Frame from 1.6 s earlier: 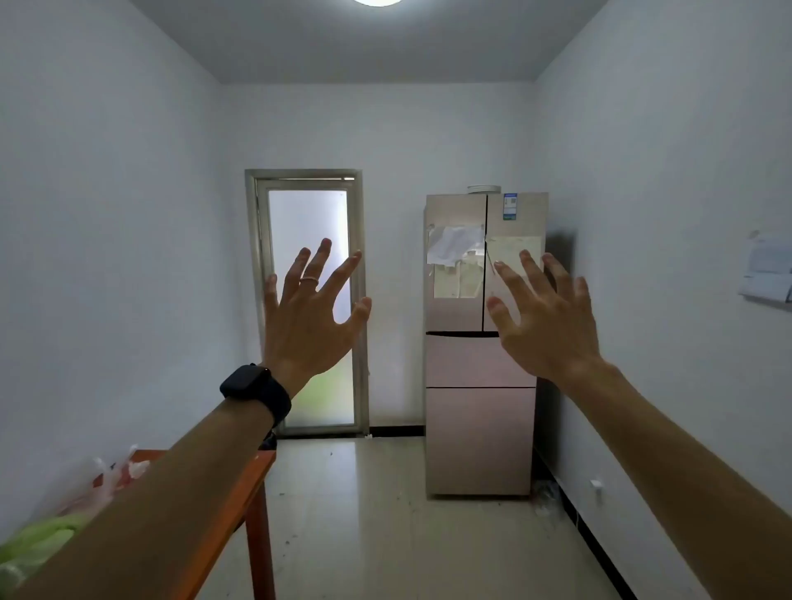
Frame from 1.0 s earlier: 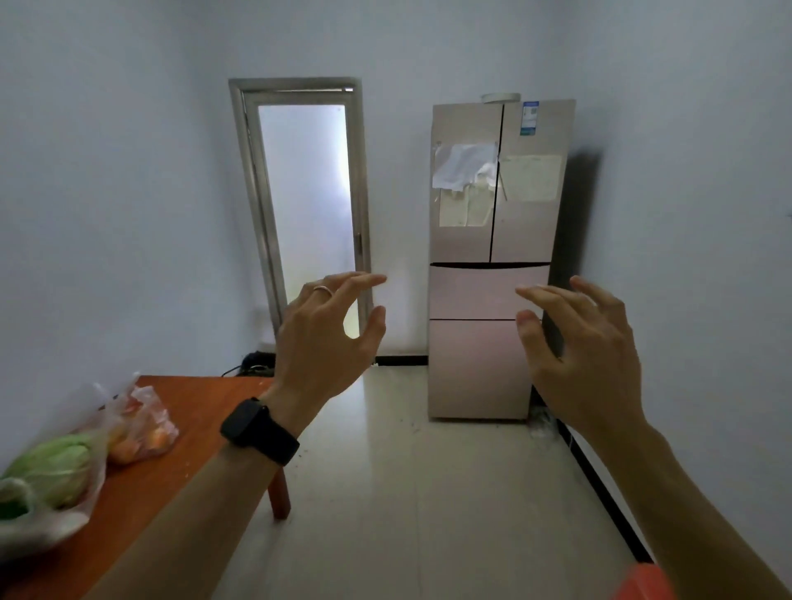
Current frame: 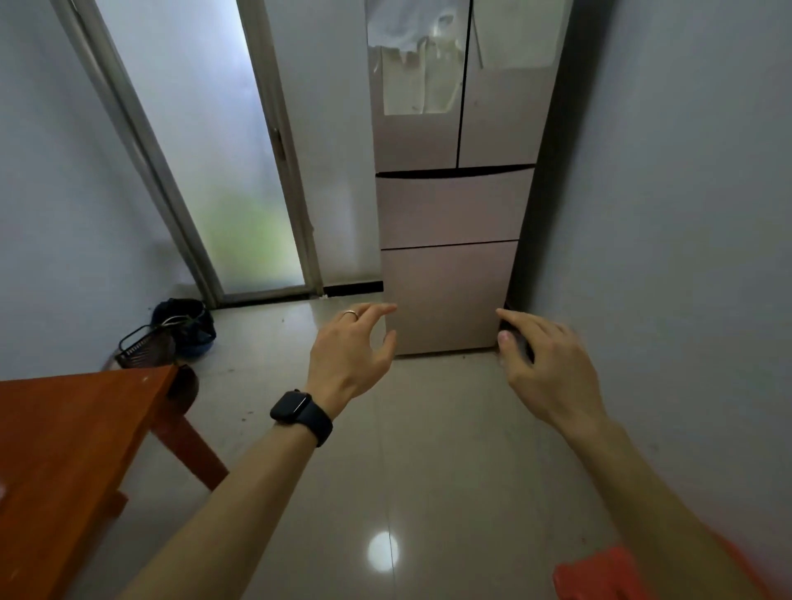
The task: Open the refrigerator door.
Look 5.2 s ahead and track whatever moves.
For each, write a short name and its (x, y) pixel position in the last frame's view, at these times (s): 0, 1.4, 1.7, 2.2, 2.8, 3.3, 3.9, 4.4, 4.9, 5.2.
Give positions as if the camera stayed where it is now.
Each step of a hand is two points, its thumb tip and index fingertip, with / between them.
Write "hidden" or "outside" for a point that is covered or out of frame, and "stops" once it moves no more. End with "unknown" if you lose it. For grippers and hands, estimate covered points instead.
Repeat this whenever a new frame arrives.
left upper refrigerator door: (417, 80) (417, 80) (417, 80) (408, 76) (409, 75) (415, 84) (422, 90) (431, 74) (427, 57) (395, 68)
right upper refrigerator door: (510, 80) (510, 80) (510, 80) (510, 68) (511, 68) (518, 79) (549, 95) (532, 81) stops
left hand: (394, 331)/(391, 304) (449, 160)/(446, 160) (443, 143)/(436, 161) (437, 141)/(439, 162) (437, 144)/(440, 166) (431, 156)/(436, 175) (424, 173)/(416, 176) (431, 135)/(408, 119) (427, 135)/(409, 109) (387, 142)/(365, 121)
right hand: (505, 334)/(502, 311) (477, 165)/(476, 166) (488, 144)/(477, 166) (488, 133)/(472, 162) (487, 134)/(471, 159) (501, 153)/(492, 172) (539, 173)/(543, 176) (460, 166)/(463, 158) (441, 139)/(454, 122) (423, 154)/(427, 129)

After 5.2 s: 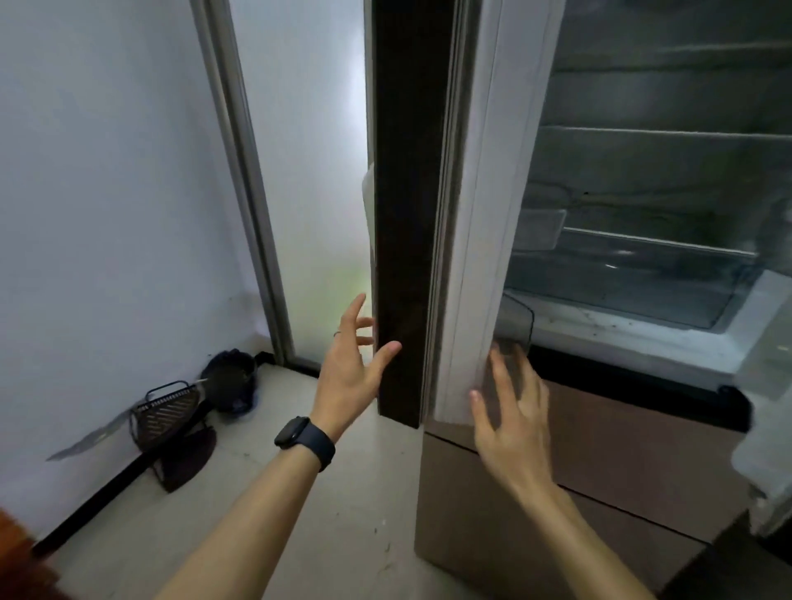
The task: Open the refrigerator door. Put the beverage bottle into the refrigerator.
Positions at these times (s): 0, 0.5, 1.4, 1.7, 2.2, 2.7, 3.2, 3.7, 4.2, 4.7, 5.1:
left upper refrigerator door: (445, 204) (390, 174) (380, 199) (380, 199) (380, 199) (380, 199) (380, 199) (380, 199) (380, 199) (380, 199) hidden
right upper refrigerator door: (767, 421) (767, 421) (767, 421) (767, 421) outside outside outside outside outside hidden hidden
left hand: (395, 342)/(361, 292) (352, 310)/(314, 274) (402, 391)/(398, 366) (596, 420)/(600, 390) outside outside outside outside (689, 562)/(705, 524) outside unknown
right hand: (472, 390)/(495, 342) (392, 375)/(389, 331) (515, 449)/(520, 411) (732, 507)/(754, 474) outside outside outside outside outside outside unknown

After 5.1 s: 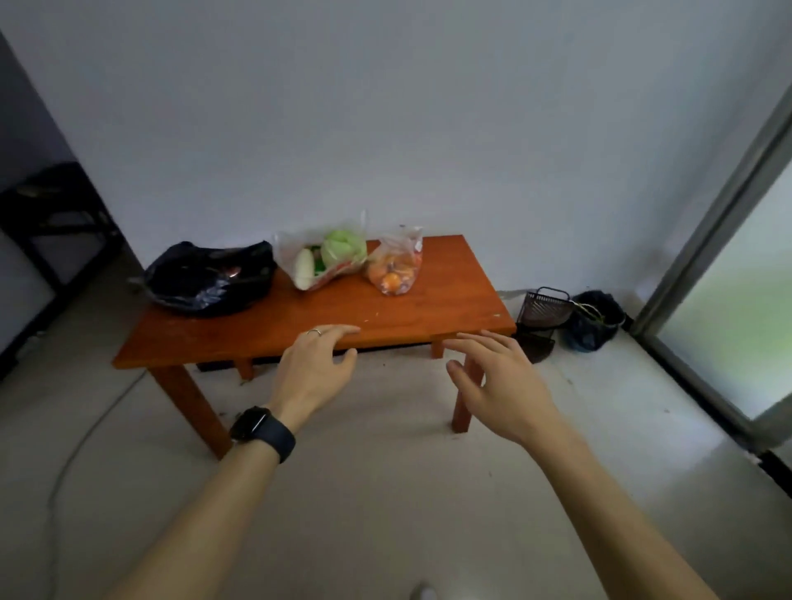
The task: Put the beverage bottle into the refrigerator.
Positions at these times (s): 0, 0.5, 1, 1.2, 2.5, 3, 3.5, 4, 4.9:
large orange juice bottle: hidden hidden (214, 274) (214, 274) (197, 280) (187, 250) (201, 248) (185, 196) (304, 225)
left hand: (354, 349)/(358, 326) (228, 294)/(230, 279) (187, 261)/(192, 252) (187, 249)/(190, 239) (167, 258)/(160, 263) (175, 259)/(187, 235) (193, 258)/(207, 234) (179, 179)/(177, 161) (282, 172)/(342, 161)
right hand: (451, 362)/(445, 340) (295, 291)/(294, 279) (230, 265)/(229, 257) (211, 260)/(214, 256) (212, 283)/(219, 272) (191, 235)/(198, 228) (197, 235)/(207, 223) (163, 214)/(209, 194) (261, 248)/(312, 211)

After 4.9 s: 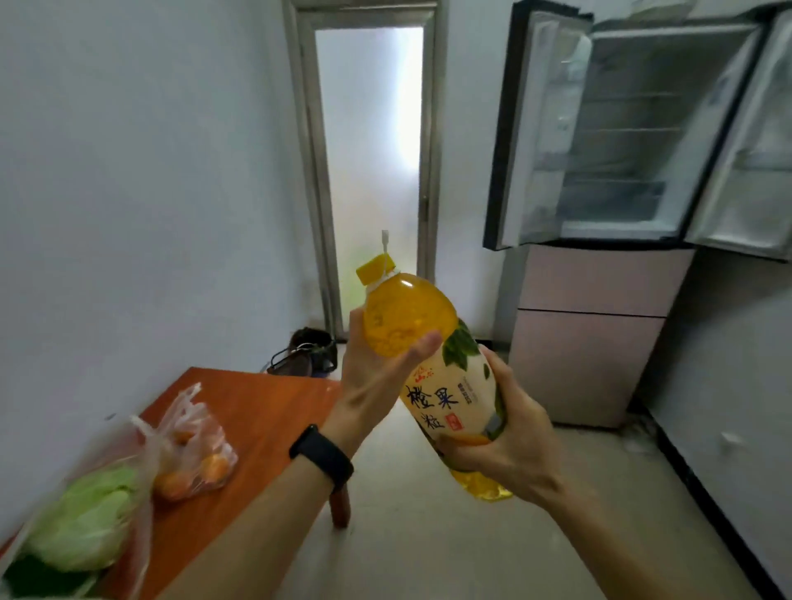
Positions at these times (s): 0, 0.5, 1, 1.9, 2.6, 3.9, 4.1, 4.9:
large orange juice bottle: (439, 377) (667, 279) (682, 197) (689, 177) (670, 137) (678, 119) (682, 119) (680, 111)
left hand: (436, 333)/(390, 300) (690, 234)/(638, 210) (698, 162)/(659, 154) (712, 155)/(675, 153) (689, 132)/(672, 107) (680, 138)/(703, 103) (679, 136)/(707, 103) (690, 106)/(683, 105)
right hand: (436, 445)/(471, 345) (671, 324)/(717, 254) (682, 226)/(721, 176) (688, 196)/(709, 166) (729, 94)/(709, 101) (708, 117)/(708, 120) (707, 116)/(708, 121) (695, 109)/(685, 119)

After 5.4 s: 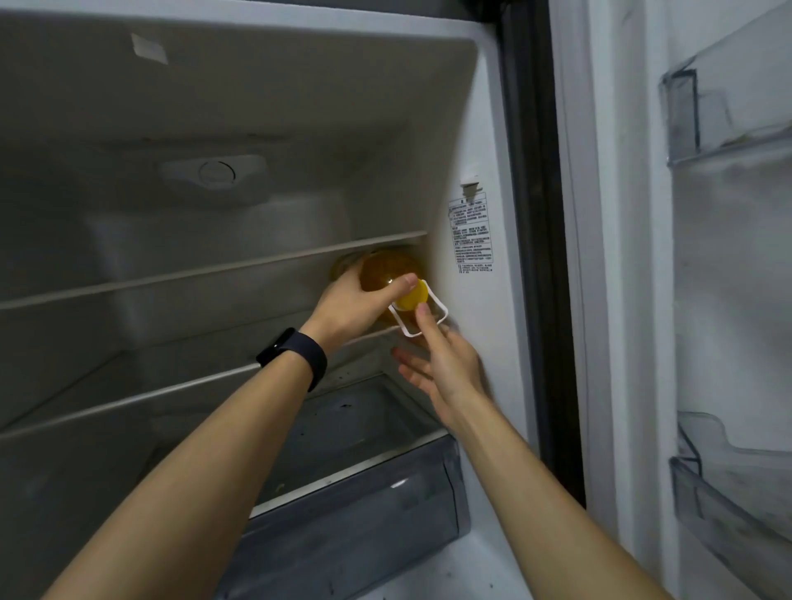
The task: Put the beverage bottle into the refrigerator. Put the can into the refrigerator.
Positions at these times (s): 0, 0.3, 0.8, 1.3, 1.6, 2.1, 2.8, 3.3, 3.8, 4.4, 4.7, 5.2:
left hand: (414, 275)/(388, 260) (407, 273)/(374, 251) (405, 288)/(384, 264) (380, 301)/(381, 272) (370, 326)/(375, 296) (357, 573)/(356, 513) unknown
right hand: (416, 308)/(414, 317) (403, 318)/(403, 331) (403, 316)/(399, 324) (394, 317)/(394, 325) (408, 342)/(409, 339) (478, 563)/(457, 534) unknown

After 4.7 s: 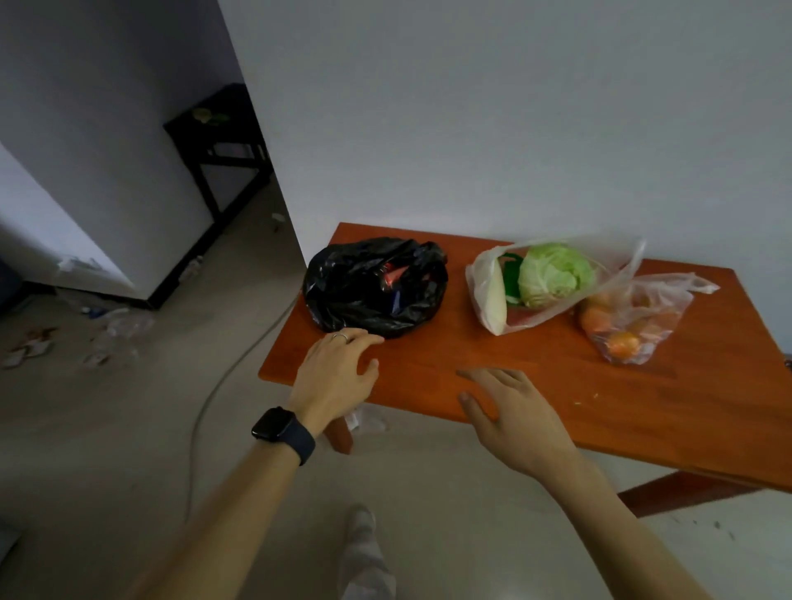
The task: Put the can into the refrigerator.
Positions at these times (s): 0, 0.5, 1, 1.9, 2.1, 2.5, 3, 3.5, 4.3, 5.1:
red cola can: (394, 276) (394, 276) (394, 276) (411, 271) (411, 275) (403, 250) (435, 211) outside hidden hidden
red cola can: hidden (409, 248) (417, 256) (427, 267) (427, 274) (427, 265) (459, 241) outside hidden hidden
left hand: (376, 358)/(380, 335) (365, 263)/(376, 254) (389, 262)/(401, 249) (413, 274)/(406, 260) (411, 281)/(409, 260) (402, 258)/(406, 237) (434, 232)/(448, 197) (784, 425)/outside unknown
right hand: (464, 394)/(460, 369) (404, 294)/(406, 284) (402, 269)/(418, 259) (420, 279)/(441, 281) (412, 285)/(441, 293) (414, 285)/(438, 276) (436, 266)/(480, 235) (744, 470)/outside unknown

